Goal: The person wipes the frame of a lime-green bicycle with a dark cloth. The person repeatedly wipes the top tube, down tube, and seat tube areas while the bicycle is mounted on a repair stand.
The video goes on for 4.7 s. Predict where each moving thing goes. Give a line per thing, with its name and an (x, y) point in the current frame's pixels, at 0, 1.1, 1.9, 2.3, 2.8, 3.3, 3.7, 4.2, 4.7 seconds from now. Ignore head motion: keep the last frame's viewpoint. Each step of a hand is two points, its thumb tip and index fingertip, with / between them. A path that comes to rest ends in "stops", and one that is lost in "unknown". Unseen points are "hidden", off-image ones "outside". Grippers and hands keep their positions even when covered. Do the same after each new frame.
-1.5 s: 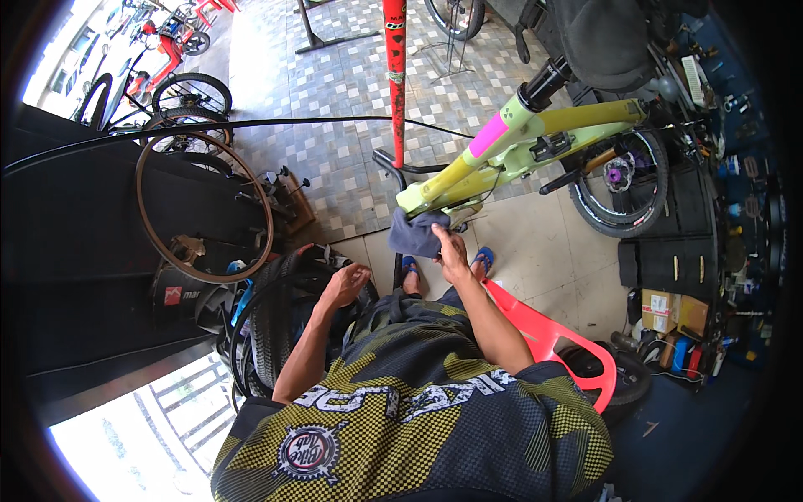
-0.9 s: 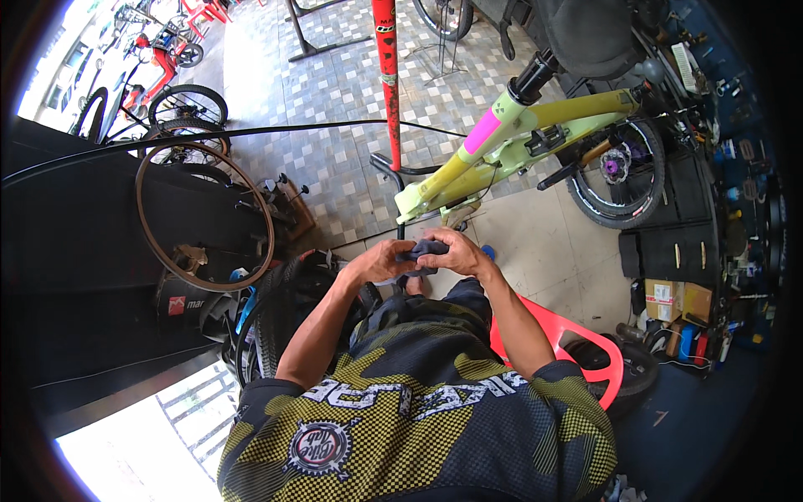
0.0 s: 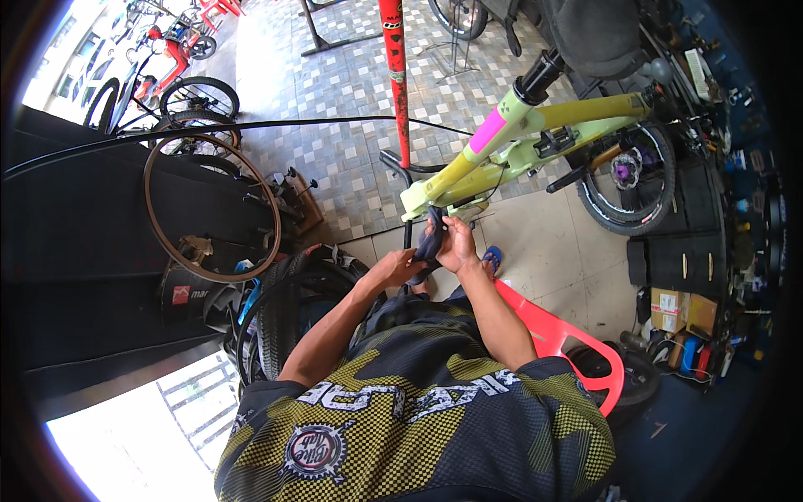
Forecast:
dark blue-grey cloth: (429, 245) (422, 259) (441, 267) (475, 223) (414, 259) (427, 258) (417, 257) (420, 255) (474, 221)
left hand: (424, 266)/(419, 259) (407, 207)/(422, 180) (405, 212)/(423, 180) (404, 213)/(422, 181) (402, 215)/(422, 179) (398, 212)/(421, 178) stops
right hand: (446, 216)/(434, 214) (420, 224)/(421, 215) (430, 236)/(431, 220) (438, 232)/(432, 205) (418, 220)/(419, 213) (439, 225)/(435, 226) (425, 229)/(426, 213) (413, 237)/(418, 211) (446, 235)/(430, 217)

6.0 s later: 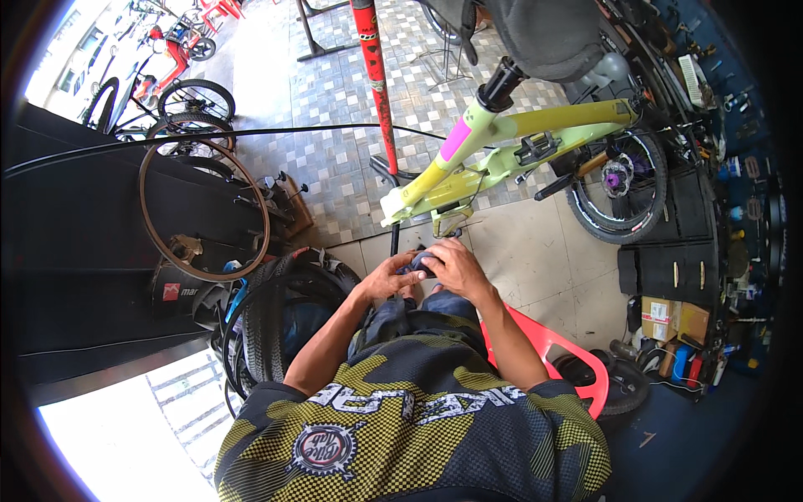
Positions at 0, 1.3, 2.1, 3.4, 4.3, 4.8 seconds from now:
dark blue-grey cloth: (420, 262) (404, 264) (377, 191) (397, 211) (378, 183) (416, 215)
left hand: (422, 270)/(424, 260) (428, 257)/(429, 241) (384, 187)/(401, 184) (405, 205)/(412, 212) (390, 210)/(398, 211) (404, 209)/(410, 211)
right hand: (425, 256)/(428, 248) (428, 270)/(414, 242) (456, 196)/(480, 202) stops

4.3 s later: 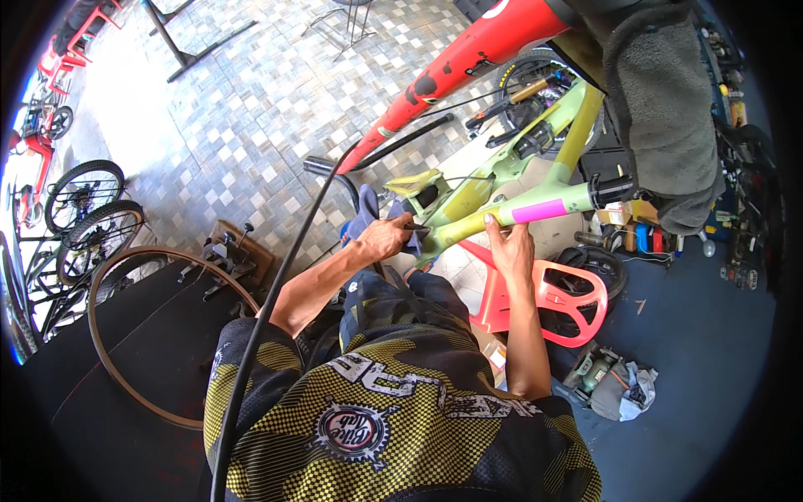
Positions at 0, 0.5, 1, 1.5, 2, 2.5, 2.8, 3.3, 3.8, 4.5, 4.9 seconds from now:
dark blue-grey cloth: (370, 213) (427, 233) (407, 240) (388, 238) (499, 294) (416, 252) (423, 176) (436, 218) (450, 202) (447, 222) (445, 195)
left hand: (400, 239)/(407, 236) (415, 233)/(416, 230) (407, 237)/(408, 233) (383, 235)/(392, 230) (500, 295)/(499, 290) (394, 246)/(411, 223) (430, 203)/(428, 182) (438, 217)/(428, 191) (451, 209)/(434, 189) (442, 205)/(421, 178) (428, 211)/(406, 187)
right hand: (488, 218)/(504, 211) (487, 218)/(505, 212) (488, 221)/(510, 211) (491, 238)/(508, 221) (495, 313)/(495, 292) (495, 314)/(495, 297) (505, 313)/(506, 297) (503, 307)/(505, 292) (500, 299)/(503, 285) (500, 310)/(503, 298) (502, 316)/(504, 305)

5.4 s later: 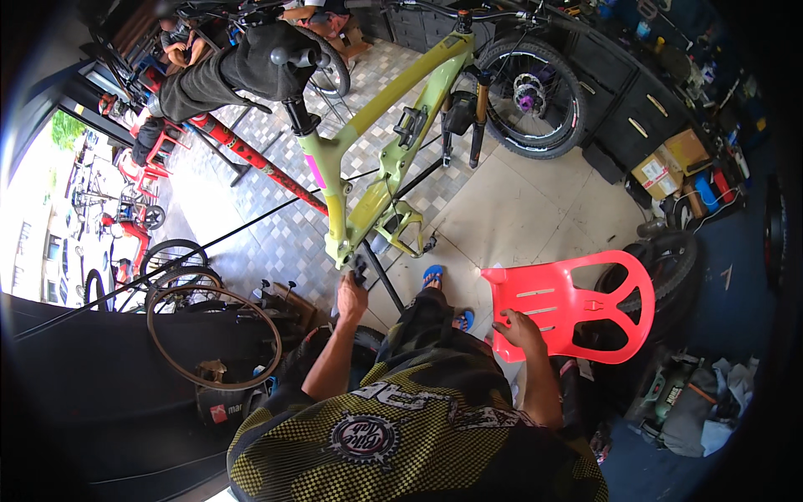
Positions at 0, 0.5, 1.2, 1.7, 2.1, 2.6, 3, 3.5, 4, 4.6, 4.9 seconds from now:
dark blue-grey cloth: (358, 269) (436, 253) (393, 199) (395, 193) (400, 217) (406, 197) (400, 205) (406, 184) (415, 191) (412, 176) (420, 180)
left hand: (362, 282)/(355, 271) (434, 237)/(431, 238) (391, 185)/(375, 184) (392, 174)/(376, 171) (360, 207)/(367, 224) (377, 161)/(366, 177) (359, 192)/(360, 193) (405, 188)/(399, 174) (411, 184)/(402, 183) (416, 186)/(398, 170) (405, 186)/(402, 173)
right hand: (492, 324)/(503, 313) (461, 271)/(468, 246) (469, 207)/(477, 201) (484, 181)/(485, 176) (545, 167)/(542, 160) (523, 160)/(518, 155) (509, 161)/(507, 155) (500, 173)/(496, 167) (501, 158)/(497, 152) (496, 172)/(490, 165) (503, 167)/(498, 160)

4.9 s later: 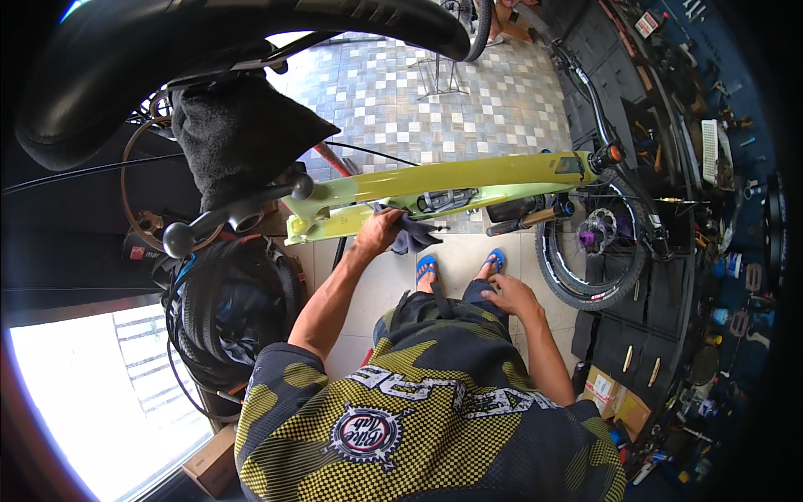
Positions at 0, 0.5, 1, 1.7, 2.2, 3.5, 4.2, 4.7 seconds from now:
dark blue-grey cloth: (413, 233) (418, 234) (411, 217) (409, 212) (402, 214) (407, 209) (420, 197) (422, 192)
left hand: (396, 226)/(405, 212) (398, 239)/(392, 233) (394, 200)/(392, 184) (395, 199)/(396, 177) (394, 199)/(395, 180) (393, 199)/(395, 183) (405, 193)/(404, 187) (420, 187)/(408, 180)
right hand: (483, 296)/(491, 281) (476, 299)/(484, 284) (480, 302)/(488, 287) (480, 305)/(488, 290) (479, 305)/(487, 290) (474, 304)/(482, 288) (477, 290)/(479, 271) (484, 284)/(482, 265)

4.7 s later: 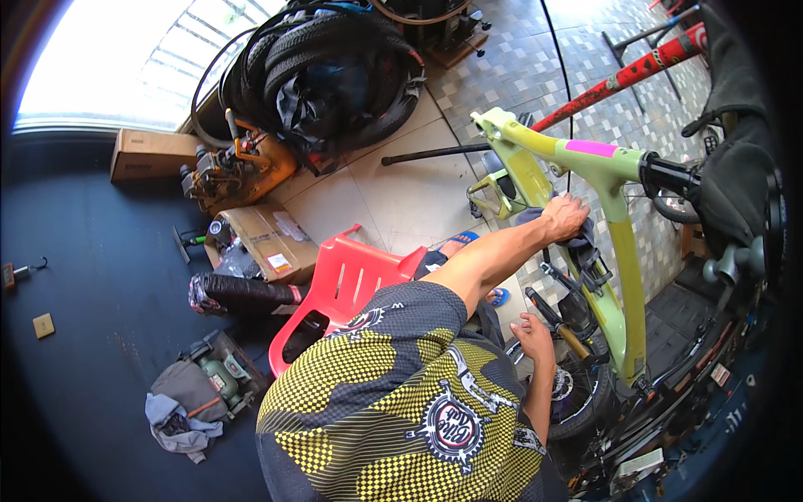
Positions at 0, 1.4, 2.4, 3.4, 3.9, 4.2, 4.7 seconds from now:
dark blue-grey cloth: (572, 233) (567, 232) (566, 227) (504, 244) (461, 190) (459, 172) (471, 138)
left hand: (576, 231)/(578, 215) (573, 231)/(572, 215) (564, 213)/(568, 209) (497, 235)/(500, 224) (450, 160)/(441, 155) (460, 123)/(466, 145) (465, 145)/(470, 148)
right hand: (512, 327)/(524, 315) (512, 328)/(525, 318) (498, 328)/(511, 317) (526, 257)/(532, 256) (500, 186)/(498, 199) (492, 201)/(491, 203) (465, 174)/(475, 161)

